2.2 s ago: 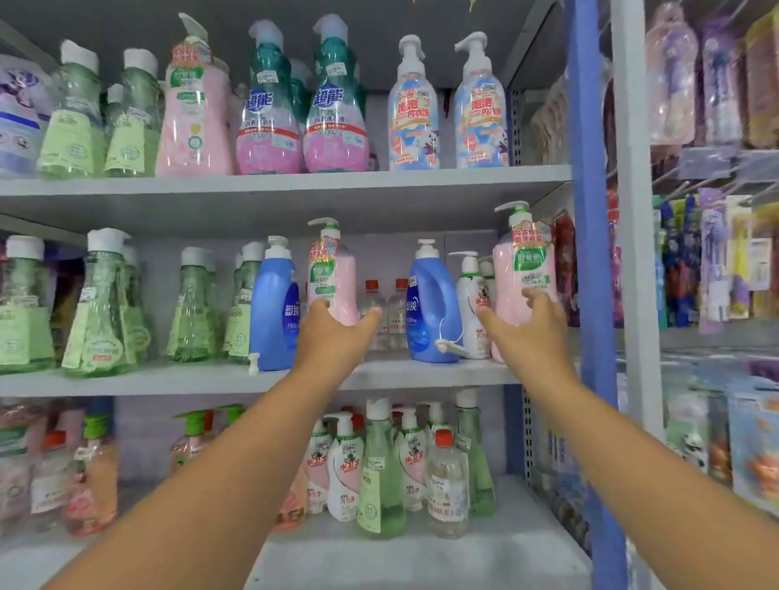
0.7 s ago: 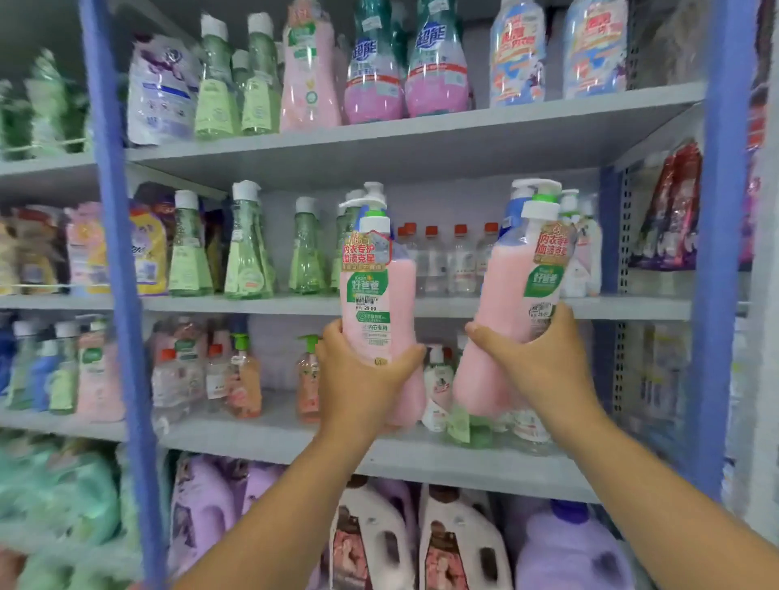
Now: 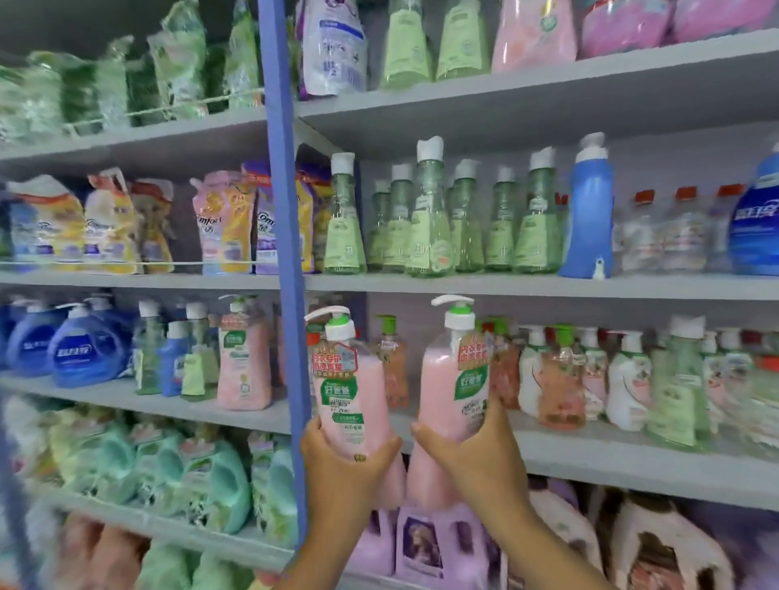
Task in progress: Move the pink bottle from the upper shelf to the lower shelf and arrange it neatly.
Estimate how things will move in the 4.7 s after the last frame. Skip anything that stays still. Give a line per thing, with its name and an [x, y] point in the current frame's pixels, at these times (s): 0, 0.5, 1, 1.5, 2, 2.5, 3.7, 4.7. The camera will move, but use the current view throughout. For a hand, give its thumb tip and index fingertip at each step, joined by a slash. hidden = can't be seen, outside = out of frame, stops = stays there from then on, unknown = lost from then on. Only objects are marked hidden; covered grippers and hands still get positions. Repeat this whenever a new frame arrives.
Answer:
pink pump bottle: [353, 408] [363, 373] [372, 363] stops
pink pump bottle: [450, 408] [434, 372] [441, 366] [437, 372] stops
pink pump bottle: [243, 359] [243, 359] [243, 359] [243, 359] [243, 359] [243, 359] [272, 358] [289, 347]
pink pump bottle: hidden hidden hidden hidden [275, 339] [275, 339] [248, 345] [212, 352]
clear bottle with orange cap: [317, 370] [317, 370] [317, 370] [317, 370] [321, 367] [362, 378] stops
left hand: [401, 439]/[336, 413] [394, 396]/[348, 378] [398, 386]/[350, 365] [276, 372]/[276, 364] [322, 385]/[324, 362] [291, 372]/[294, 366] [261, 349]/[246, 331] [237, 364]/[196, 337]
right hand: [413, 430]/[467, 394] [404, 388]/[460, 364] [406, 383]/[465, 367] [324, 372]/[331, 353] [328, 380]/[337, 355] [317, 371]/[312, 352] [247, 371]/[296, 348] [286, 359]/[309, 332]

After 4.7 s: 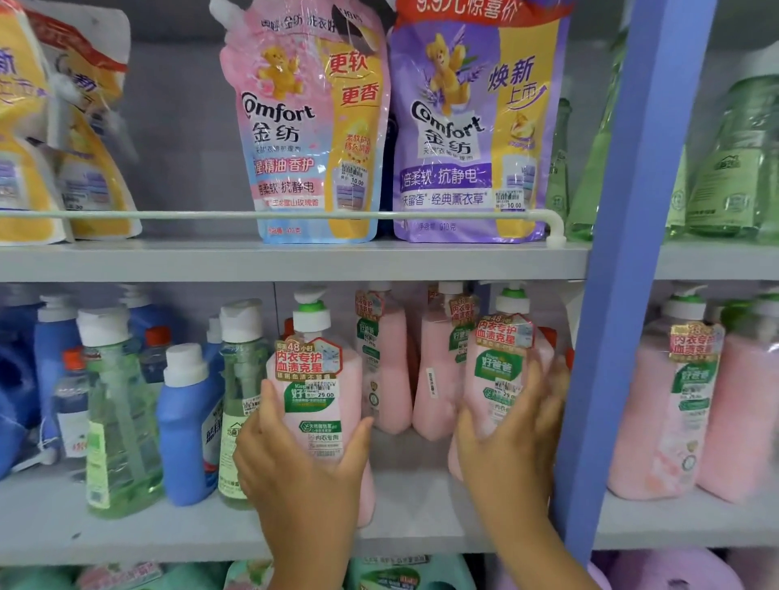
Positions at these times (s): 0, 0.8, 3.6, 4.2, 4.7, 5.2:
pink pump bottle: [502, 389] [493, 395] [499, 379] [492, 381] [478, 372] [463, 364]
pink pump bottle: [319, 414] [321, 408] [312, 417] [312, 417] [332, 396] [384, 364]
pink pump bottle: [383, 359] [375, 336] [386, 345] [390, 353] [387, 351] hidden
left hand: [373, 430]/[268, 385] [374, 442]/[287, 399] [374, 367]/[352, 373] [396, 393]/[371, 377] [385, 473]/[304, 418] [416, 417]/[355, 377]
right hand: [463, 405]/[536, 356] [354, 345]/[394, 309] [500, 413]/[545, 379] [495, 415]/[531, 375] [435, 412]/[519, 371] [421, 405]/[506, 362]

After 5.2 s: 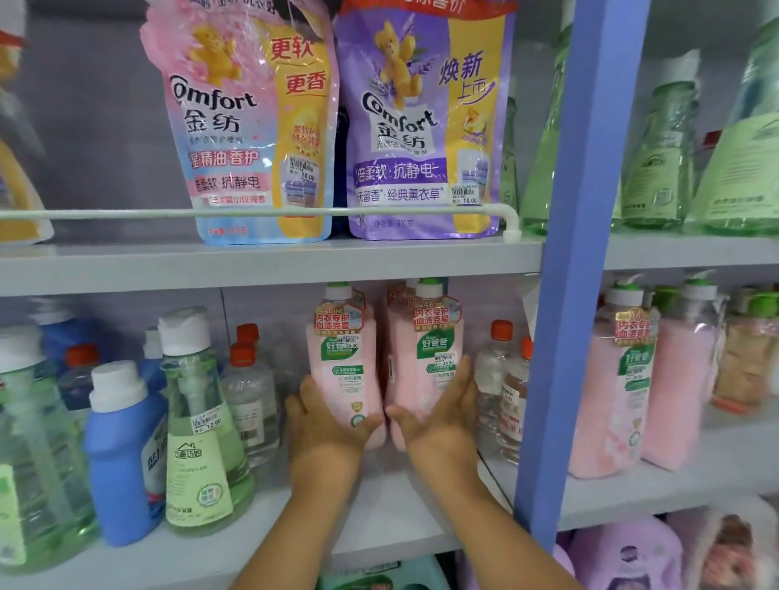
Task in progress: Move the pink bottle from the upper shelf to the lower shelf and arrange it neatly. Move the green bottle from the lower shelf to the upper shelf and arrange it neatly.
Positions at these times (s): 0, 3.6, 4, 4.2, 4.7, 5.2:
pink pump bottle: [615, 383] [344, 395] [347, 393] [346, 390] stops
pink pump bottle: [682, 377] [439, 390] [443, 381] [444, 380] [439, 388] [439, 388]
green pump bottle: [32, 453] [32, 453] [32, 453] [32, 453] [32, 453] [51, 444]
left hand: [381, 419]/[315, 384] [365, 457]/[301, 396] [359, 450]/[326, 408] [357, 454]/[327, 403] [331, 464]/[282, 408] [65, 504]/[5, 471]
right hand: [385, 407]/[467, 357] [393, 437]/[482, 381] [396, 434]/[483, 387] [397, 436]/[482, 390] [389, 459]/[470, 416] [156, 491]/[201, 448]

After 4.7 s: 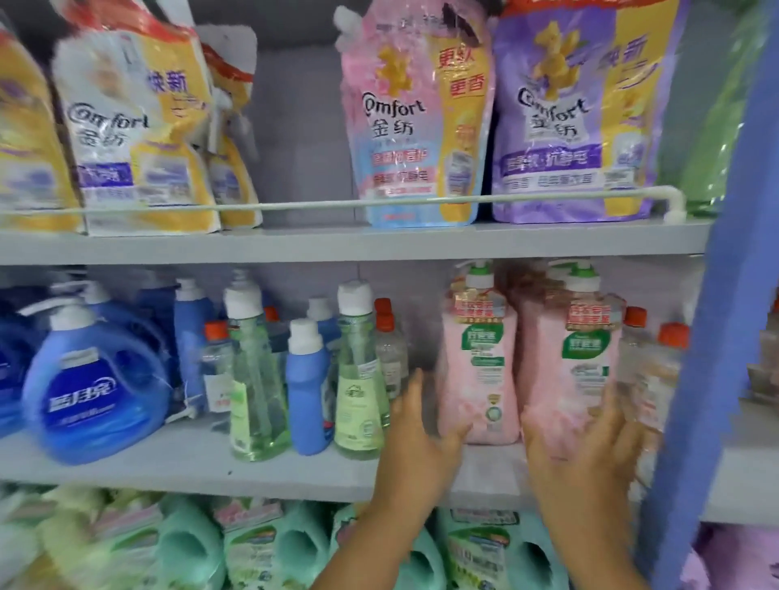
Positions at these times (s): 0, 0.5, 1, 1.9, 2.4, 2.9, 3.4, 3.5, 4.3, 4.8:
green pump bottle: [254, 377] [260, 374] [258, 383] outside outside outside outside outside outside outside
green pump bottle: [360, 375] [365, 370] [368, 383] outside outside outside outside outside outside outside
left hand: [472, 416]/[425, 367] [275, 417]/[235, 388] [282, 439]/[242, 395] outside outside outside outside outside outside outside
right hand: [520, 422]/[606, 393] [332, 418]/[359, 392] [325, 445]/[370, 400] outside outside outside outside outside outside outside

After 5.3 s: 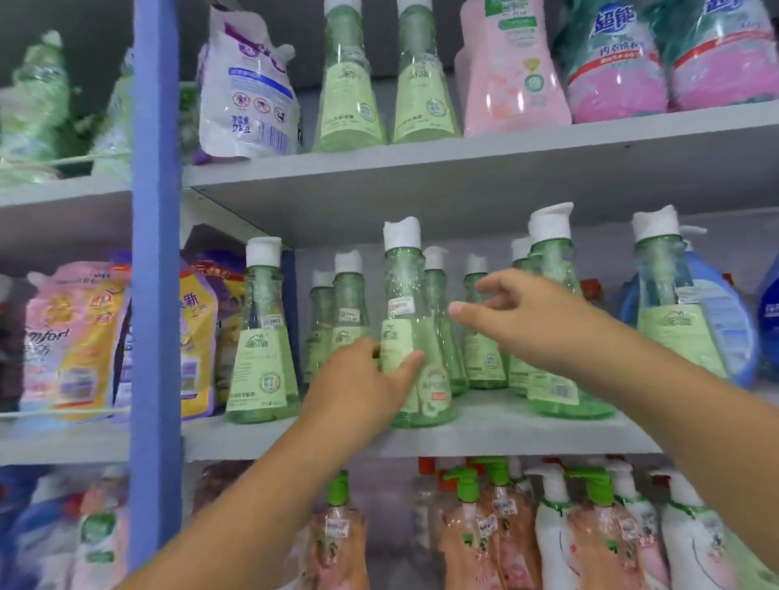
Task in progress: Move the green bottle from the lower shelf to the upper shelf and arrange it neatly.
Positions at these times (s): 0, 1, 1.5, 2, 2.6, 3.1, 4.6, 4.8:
green pump bottle: [262, 335] [243, 323] [236, 330] stops
green pump bottle with round sticker: [411, 326] [493, 313] stops
green pump bottle: [349, 314] [344, 331] [368, 332] [369, 333] [362, 332] [354, 331] [335, 320] [335, 320]
green pump bottle: [441, 322] [441, 322] [441, 322] [441, 322] [441, 322] [436, 325] [362, 332] [362, 332]
left hand: [422, 347]/[386, 359] [273, 348]/[214, 304] [321, 293]/[320, 294] [334, 354]/[306, 336] [338, 341]/[310, 342] [369, 341]/[355, 343] [370, 359]/[359, 339] [371, 357]/[359, 338]
right hand: [443, 304]/[467, 284] [324, 342]/[375, 308] [351, 360]/[380, 338] [355, 355]/[383, 338] [353, 348]/[385, 327] [416, 325]/[443, 312] [474, 340]/[495, 327] [458, 347]/[483, 333]

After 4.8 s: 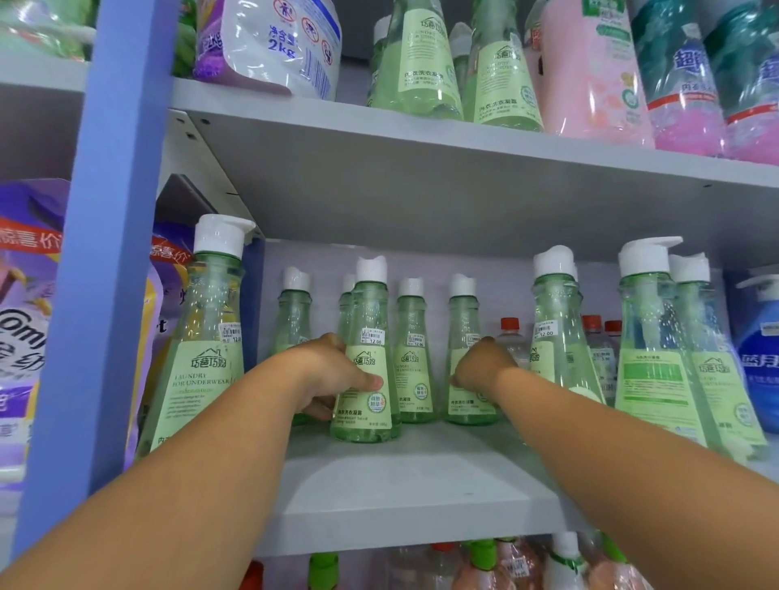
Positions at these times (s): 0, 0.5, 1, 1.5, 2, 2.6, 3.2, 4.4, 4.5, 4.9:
green pump bottle: [657, 350] [657, 350] [657, 350] [657, 350] [657, 350] [657, 350] [657, 350] [565, 358] [562, 358] [545, 358]
green pump bottle: [203, 344] [203, 344] [203, 344] [212, 334] [288, 349] [293, 348] [326, 351] stops
green pump bottle with round sticker: [561, 344] [561, 344] [561, 344] [561, 344] [561, 344] [561, 344] [561, 344] [477, 351] [473, 352] [452, 352]
green pump bottle: [368, 353] [367, 353] [398, 351] [398, 352] [393, 352] [367, 351] [388, 351] stops
left hand: [381, 386]/[357, 359] [377, 385]/[357, 360] [391, 357]/[376, 332] [253, 406]/[178, 360] [320, 399]/[259, 360] [317, 396]/[261, 380] [623, 366]/[542, 351] [534, 410]/[447, 369] [522, 410]/[439, 366] [509, 427]/[410, 352]
right hand: [460, 376]/[483, 361] [456, 381]/[484, 355] [409, 371]/[435, 354] [378, 408]/[400, 385] [375, 410]/[385, 384] [353, 407]/[361, 381] [709, 301]/[706, 294] [552, 398]/[554, 362] [533, 400]/[544, 356] [516, 384]/[525, 353]

